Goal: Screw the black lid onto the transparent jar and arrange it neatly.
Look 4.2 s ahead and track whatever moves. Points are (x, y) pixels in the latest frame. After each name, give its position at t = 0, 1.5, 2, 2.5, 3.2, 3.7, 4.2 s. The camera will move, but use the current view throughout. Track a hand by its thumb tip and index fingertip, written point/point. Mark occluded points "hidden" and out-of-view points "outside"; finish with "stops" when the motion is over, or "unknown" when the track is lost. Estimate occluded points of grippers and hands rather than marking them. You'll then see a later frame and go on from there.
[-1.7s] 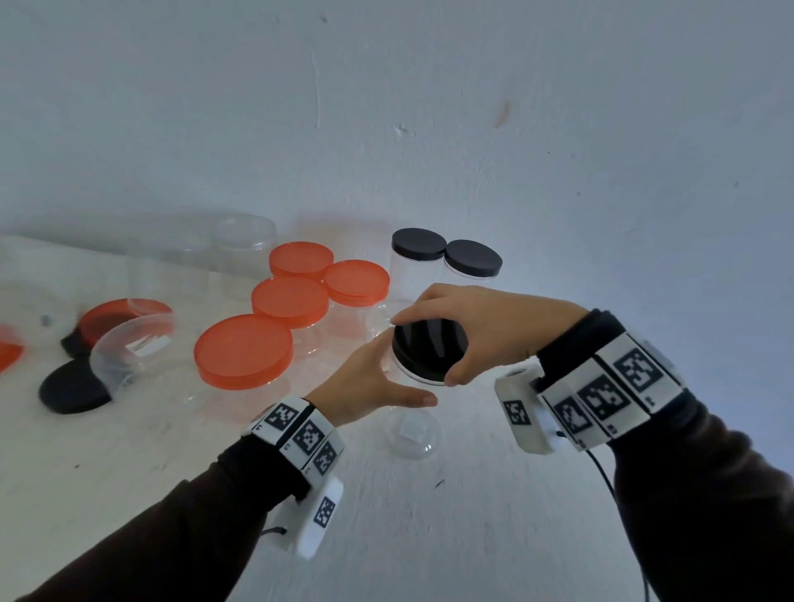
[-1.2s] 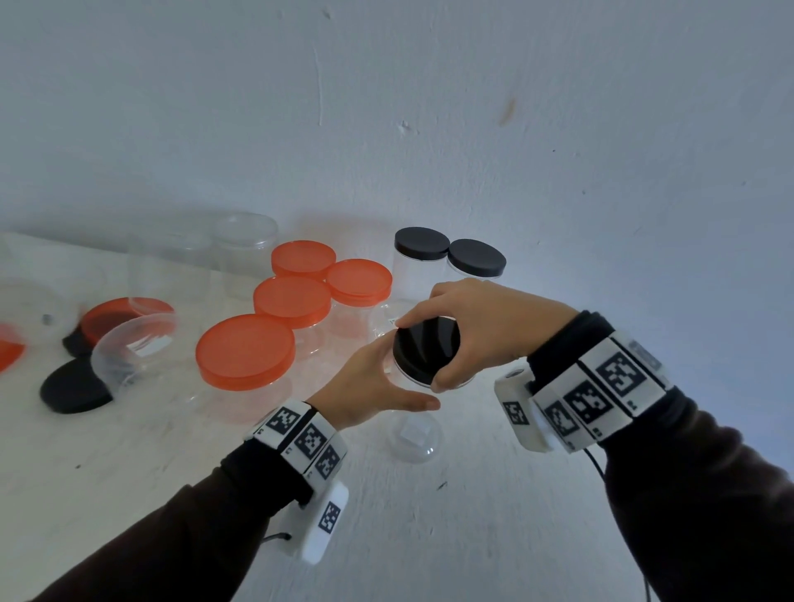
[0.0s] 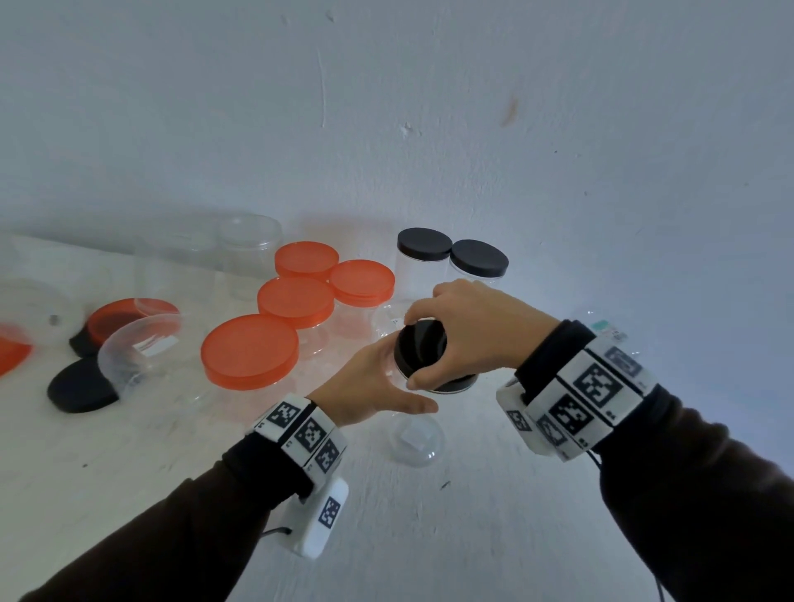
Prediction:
black lid: (434, 355) (437, 363) (436, 368) (437, 372) (436, 379) (450, 361) (490, 310)
tall transparent jar: (421, 417) (424, 427) (423, 430) (424, 433) (425, 441) (439, 414) (475, 361)
left hand: (443, 406)/(440, 340) (449, 418)/(438, 342) (444, 417)/(437, 344) (446, 419)/(436, 344) (452, 431)/(442, 350) (408, 408)/(407, 351) (292, 342)/(270, 313)
right hand: (401, 378)/(406, 326) (402, 383)/(411, 330) (428, 407)/(390, 338) (435, 412)/(388, 348) (411, 406)/(389, 347) (435, 393)/(418, 343) (477, 335)/(479, 295)

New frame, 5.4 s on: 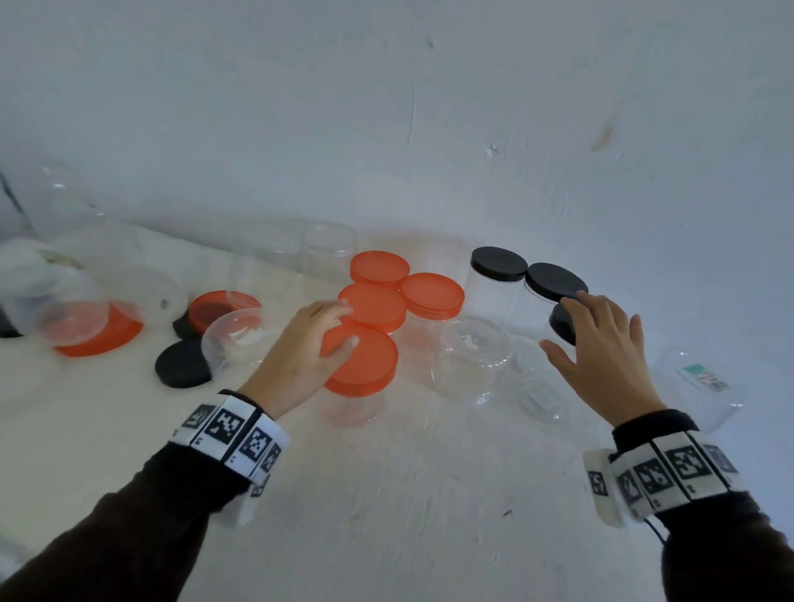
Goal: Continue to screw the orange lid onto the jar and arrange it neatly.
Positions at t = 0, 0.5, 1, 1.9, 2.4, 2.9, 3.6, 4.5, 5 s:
orange lid: (225, 312) (225, 312) (215, 311) (221, 339) (225, 338) (203, 309) (228, 381) (240, 384) (236, 387)
wide transparent jar: (239, 346) (239, 346) (239, 346) (247, 375) (241, 370) (241, 379) (234, 429) (208, 427) (221, 433)
wide jar with orange lid: (359, 367) (297, 356) stops
left hand: (361, 335)/(356, 308) (180, 320)/(190, 307) (209, 339)/(223, 301) (215, 364)/(242, 323) (216, 366)/(244, 325) (174, 331)/(220, 286) (184, 420)/(251, 369) (187, 442)/(236, 336) (203, 435)/(245, 353)
right hand: (547, 351)/(567, 314) (264, 350)/(279, 319) (214, 381)/(233, 302) (237, 406)/(252, 327) (216, 402)/(269, 336) (204, 422)/(280, 351) (218, 440)/(280, 380) (182, 433)/(248, 333) (168, 406)/(230, 336)

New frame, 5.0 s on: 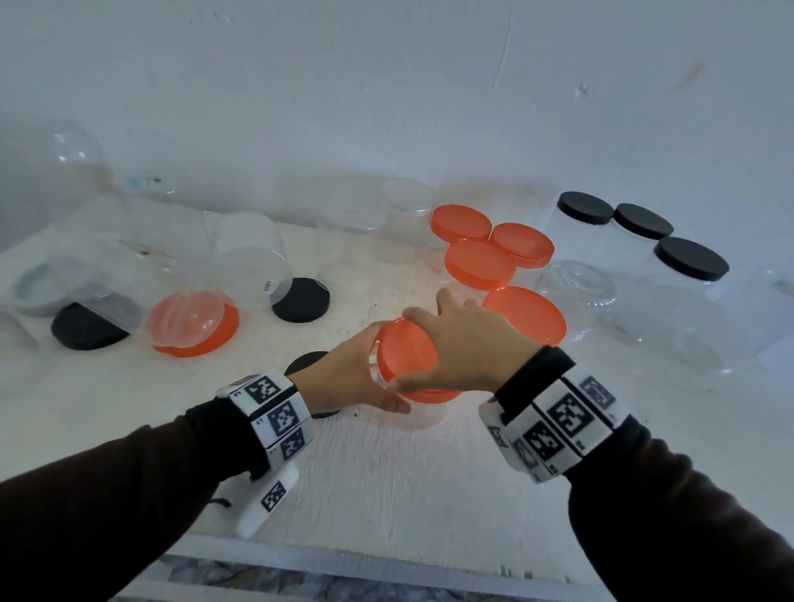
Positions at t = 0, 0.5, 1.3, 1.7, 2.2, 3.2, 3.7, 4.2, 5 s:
orange lid: (421, 359) (421, 359) (420, 360) (418, 361) (418, 360) (422, 351) (438, 315) (460, 296) (471, 296)
wide transparent jar: (414, 403) (415, 403) (414, 404) (413, 404) (413, 404) (415, 395) (429, 356) (450, 338) (456, 334)
wide jar with orange lid: (526, 319) (526, 319) (526, 319) (526, 319) (526, 319) (526, 319) (536, 323) (540, 306) (538, 309)
left hand: (411, 408)/(406, 324) (409, 408)/(405, 325) (406, 409)/(404, 327) (407, 407)/(405, 325) (406, 407)/(405, 327) (412, 401)/(400, 309) (441, 364)/(415, 284) (479, 337)/(431, 266) (502, 342)/(439, 266)
right hand: (389, 387)/(398, 310) (394, 383)/(392, 311) (391, 386)/(394, 311) (384, 382)/(394, 311) (401, 398)/(380, 314) (433, 376)/(436, 317) (530, 353)/(531, 316) (531, 334)/(530, 299) (740, 316)/(775, 277)

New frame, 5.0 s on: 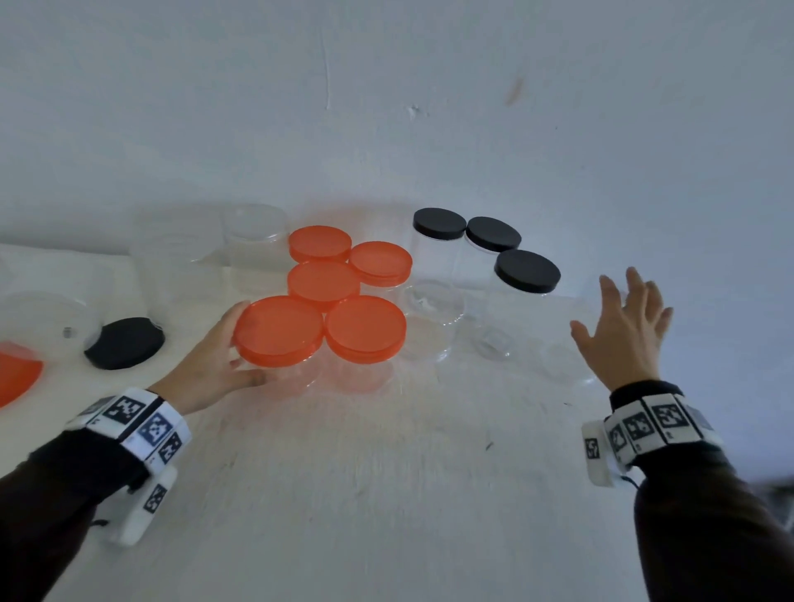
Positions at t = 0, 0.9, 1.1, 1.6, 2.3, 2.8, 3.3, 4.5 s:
black lid: (121, 429) (121, 429) (121, 429) (129, 437) (125, 349) (191, 298) (267, 311) (362, 358)
tall transparent jar: (592, 338) (434, 357) (350, 377) (210, 334) (249, 349) (302, 373) (332, 392) (349, 416)
left hand: (280, 381)/(260, 297) (245, 378)/(205, 297) (173, 393)/(155, 323) (116, 481)/(131, 392) (134, 381)/(120, 308) (179, 336)/(178, 256) (248, 352)/(261, 273) (355, 402)/(370, 328)
right hand: (578, 326)/(605, 285) (415, 373)/(426, 299) (332, 402)/(325, 305) (219, 362)/(263, 275) (268, 413)/(291, 337) (314, 448)/(341, 389) (340, 453)/(359, 379) (343, 452)/(359, 370)

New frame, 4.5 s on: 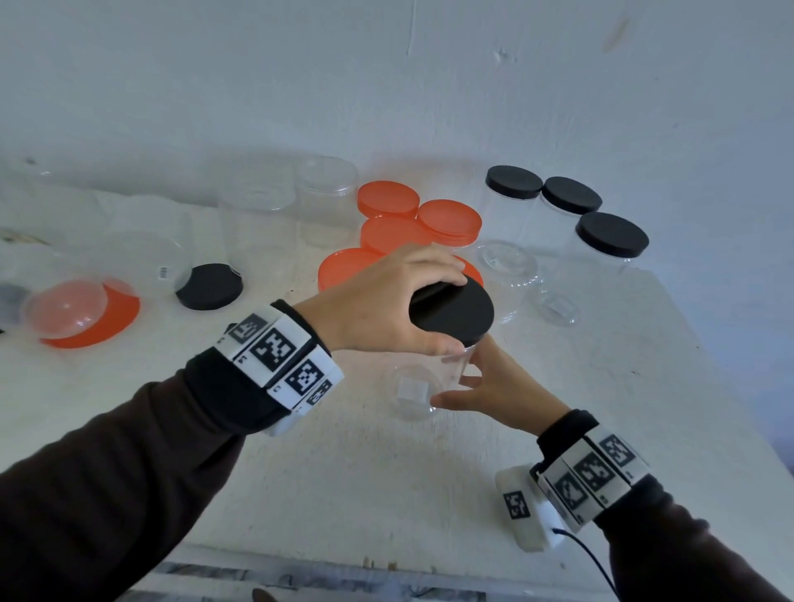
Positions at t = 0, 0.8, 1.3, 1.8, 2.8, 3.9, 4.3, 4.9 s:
black lid: (452, 310) (440, 309) (436, 313) (435, 308) (442, 319) stops
left hand: (462, 348)/(468, 280) (448, 365)/(434, 279) (433, 363)/(435, 292) (444, 365)/(437, 289) (439, 372)/(441, 295) (443, 373)/(445, 297) (443, 376)/(445, 298) (448, 377)/(448, 294)
right hand: (429, 397)/(442, 323) (442, 349)/(390, 264) (455, 346)/(380, 294) (418, 347)/(401, 282) (453, 359)/(386, 300) (467, 352)/(386, 306) (443, 364)/(388, 303) (444, 362)/(395, 301)

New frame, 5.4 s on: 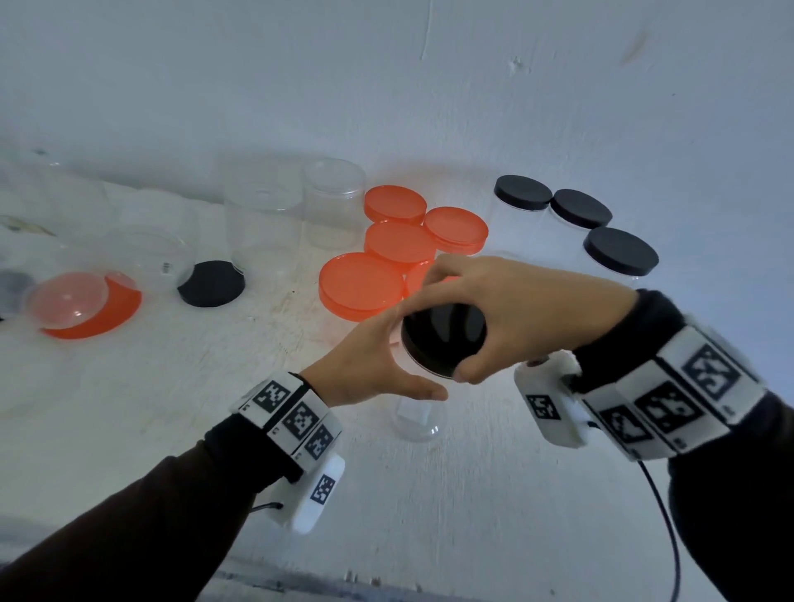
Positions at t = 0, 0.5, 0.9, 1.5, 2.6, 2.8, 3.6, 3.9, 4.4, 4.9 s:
black lid: (444, 338) (450, 339) (454, 343) (457, 344) (522, 340) (592, 332) (685, 299) (713, 301) stops
tall transparent jar: (426, 392) (433, 397) (437, 400) (439, 402) (512, 398) (577, 386) (667, 349) (707, 349) stops
left hand: (452, 395)/(447, 307) (452, 396)/(449, 309) (453, 395)/(450, 309) (450, 396)/(449, 310) (458, 393)/(460, 325) (485, 343)/(475, 297) (486, 326)/(467, 276) stops
right hand: (447, 374)/(391, 314) (432, 373)/(402, 315) (436, 381)/(400, 312) (422, 376)/(413, 304) (484, 371)/(460, 308) (552, 360)/(537, 299) (633, 331)/(647, 290) (622, 310)/(640, 277) (487, 315)/(489, 254) (487, 326)/(491, 258)

